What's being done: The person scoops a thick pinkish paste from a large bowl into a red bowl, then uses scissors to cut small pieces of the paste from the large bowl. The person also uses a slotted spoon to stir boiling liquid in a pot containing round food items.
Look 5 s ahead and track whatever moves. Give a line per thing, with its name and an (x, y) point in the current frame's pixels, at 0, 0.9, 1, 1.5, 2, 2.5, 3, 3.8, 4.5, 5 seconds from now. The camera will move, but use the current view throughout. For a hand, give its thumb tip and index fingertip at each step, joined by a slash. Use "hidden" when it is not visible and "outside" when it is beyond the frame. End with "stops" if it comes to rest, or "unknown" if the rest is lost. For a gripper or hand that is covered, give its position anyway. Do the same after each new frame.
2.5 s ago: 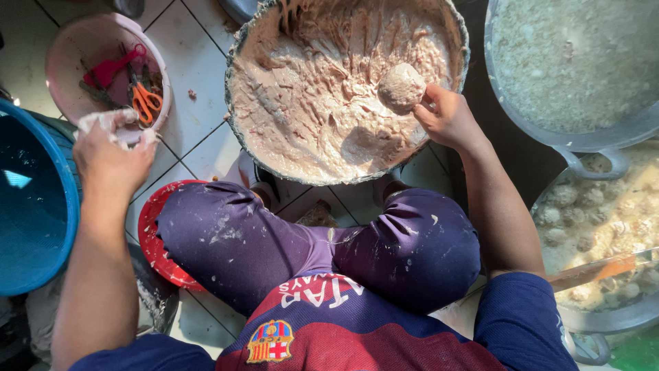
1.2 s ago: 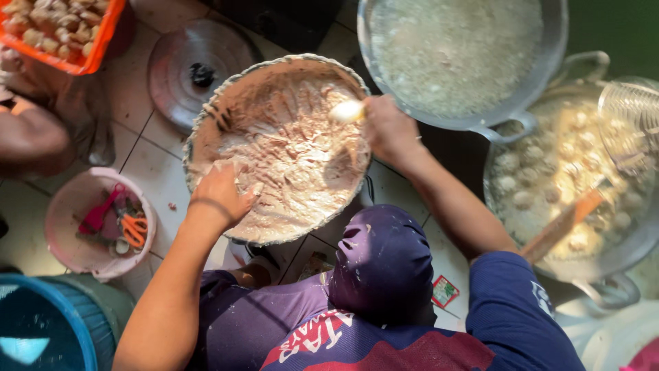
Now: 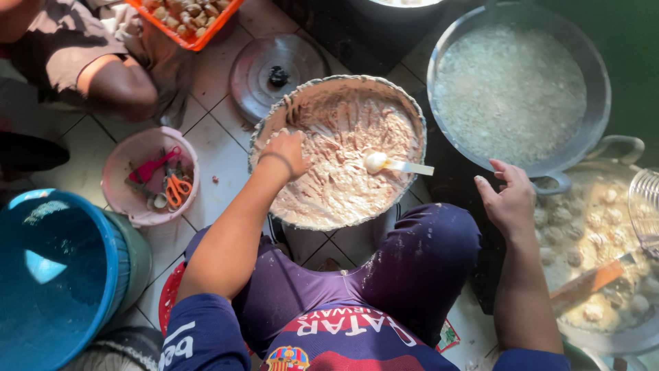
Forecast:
wire skimmer with wooden handle: (626, 261) (630, 248) (630, 244) (628, 243) (650, 164) outside outside outside outside outside
left hand: (311, 158)/(299, 141) (312, 162)/(299, 143) (312, 163)/(304, 144) (320, 168)/(313, 149) (315, 170)/(306, 149) (309, 155)/(296, 138) (290, 145)/(274, 119) (302, 145)/(288, 124) (300, 143)/(289, 131) (300, 142)/(292, 122)
right hand: (478, 178)/(491, 160) (546, 276)/(601, 271) (535, 282)/(583, 279) (533, 277)/(584, 272) (576, 189)/(632, 172) outside outside outside outside outside

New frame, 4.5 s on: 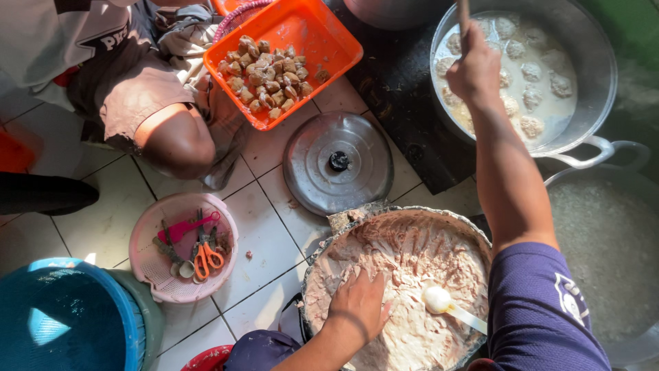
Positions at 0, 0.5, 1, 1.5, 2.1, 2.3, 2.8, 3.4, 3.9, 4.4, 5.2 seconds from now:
wire skimmer with wooden handle: (463, 12) (461, 5) outside (455, 1) outside outside outside outside outside hidden hidden
left hand: (388, 306)/(376, 280) (388, 302)/(382, 272) (396, 309)/(386, 280) (396, 308)/(388, 281) (389, 320)/(385, 296) (384, 316)/(382, 294) (352, 333)/(356, 303) (405, 334)/(411, 296) outside/(327, 362) outside outside
right hand: (464, 61)/(464, 29) (455, 13)/(458, 12) (440, 62)/(450, 27) (457, 60)/(456, 21) outside outside outside outside outside unknown

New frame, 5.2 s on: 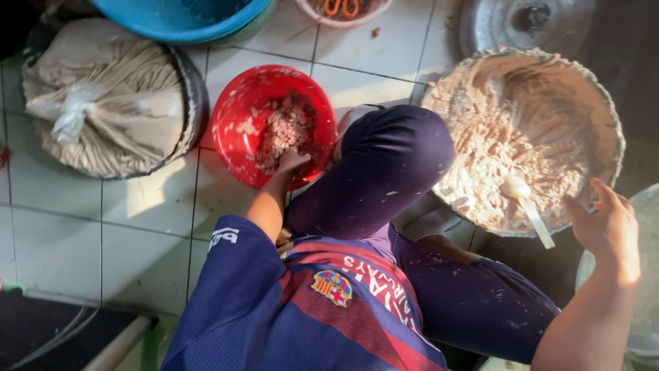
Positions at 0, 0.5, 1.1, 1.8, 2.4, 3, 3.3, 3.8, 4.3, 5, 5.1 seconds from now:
left hand: (311, 154)/(305, 153) (321, 153)/(324, 161) (345, 153)/(336, 146) (343, 158)/(333, 139) (324, 152)/(306, 139) (359, 70)/(344, 65) outside outside unknown
right hand: (566, 202)/(598, 184) (569, 203)/(594, 180) (585, 210)/(612, 192) (591, 211)/(616, 191) (586, 206)/(611, 183) (601, 214)/(631, 187) (591, 235)/(617, 207) (594, 240)/(624, 218) (596, 239)/(624, 219) (582, 237)/(616, 220) (590, 232)/(628, 215)

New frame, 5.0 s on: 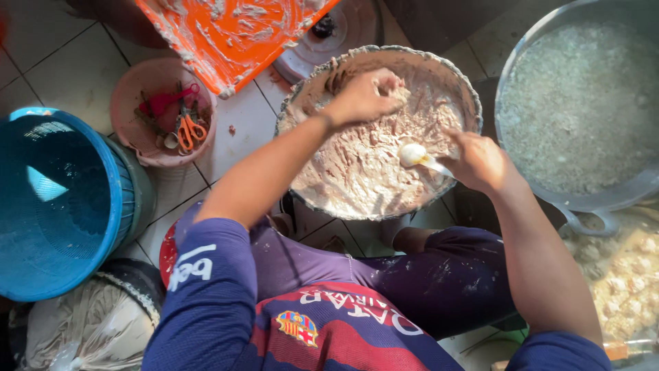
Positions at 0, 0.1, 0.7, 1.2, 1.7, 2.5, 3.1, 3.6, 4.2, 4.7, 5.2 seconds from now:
lump of pink paste: hidden hidden hidden (381, 185) (370, 113) (283, 78) (206, 48) stops
lump of pink paste: hidden hidden hidden hidden hidden hidden hidden hidden (362, 151) (240, 16) outside
left hand: (399, 104)/(398, 92) (411, 111)/(413, 108) (365, 162)/(373, 162) (382, 168)/(397, 176) (347, 86)/(380, 85) outside (328, 173)/(325, 170) (349, 188)/(336, 187) (355, 134)/(385, 137) outside/(237, 4) (300, 40)/(285, 28)
right hand: (438, 160)/(447, 126) (437, 152)/(445, 117) (434, 154)/(453, 110) (435, 143)/(457, 101) (435, 141)/(456, 99) (436, 144)/(455, 103) (434, 144)/(446, 103) (432, 142)/(445, 101) (432, 144)/(442, 103) (404, 144)/(410, 100) (341, 180)/(332, 141)

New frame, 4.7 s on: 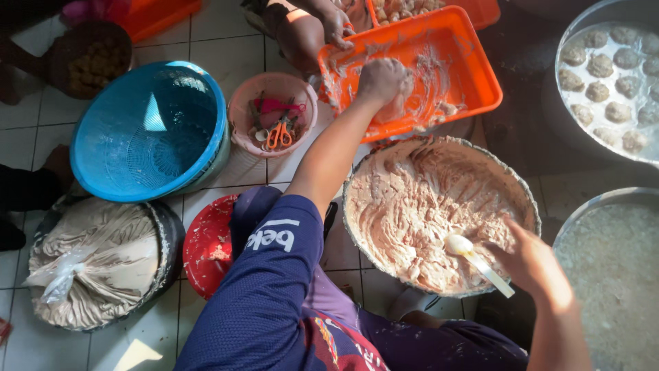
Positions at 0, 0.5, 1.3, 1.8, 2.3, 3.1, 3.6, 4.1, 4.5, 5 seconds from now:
lump of pink paste: (402, 85) (378, 46) hidden hidden hidden hidden hidden hidden hidden hidden
left hand: (406, 68)/(398, 73) (450, 127)/(443, 113) (441, 245)/(450, 223) (455, 249)/(466, 237) (456, 241)/(458, 239) (466, 221)/(476, 205) (439, 231)/(445, 224) (439, 238)/(445, 233) (427, 239)/(437, 234) (451, 254)/(457, 246)
right hand: (483, 247)/(504, 214) (423, 247)/(428, 211) (461, 253)/(468, 233) (464, 254)/(476, 241) (467, 252)/(478, 237) (482, 254)/(494, 242) (478, 255)/(492, 240) (479, 254)/(492, 237) (480, 254)/(494, 236) (487, 255)/(499, 240)

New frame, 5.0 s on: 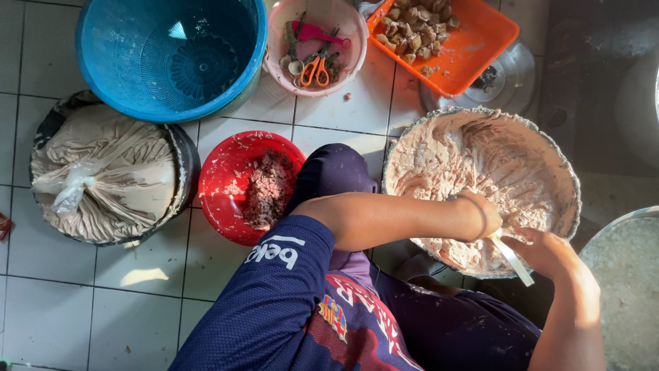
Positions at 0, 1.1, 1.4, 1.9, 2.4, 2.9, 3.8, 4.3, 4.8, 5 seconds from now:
left hand: (471, 233)/(478, 226) (473, 240)/(480, 232) (474, 239)/(482, 231) (475, 238)/(480, 231) (472, 235)/(478, 230) (470, 234)/(484, 234) (499, 236)/(505, 238) (481, 236)/(494, 235) (494, 229)/(497, 227) (495, 226)/(497, 221)

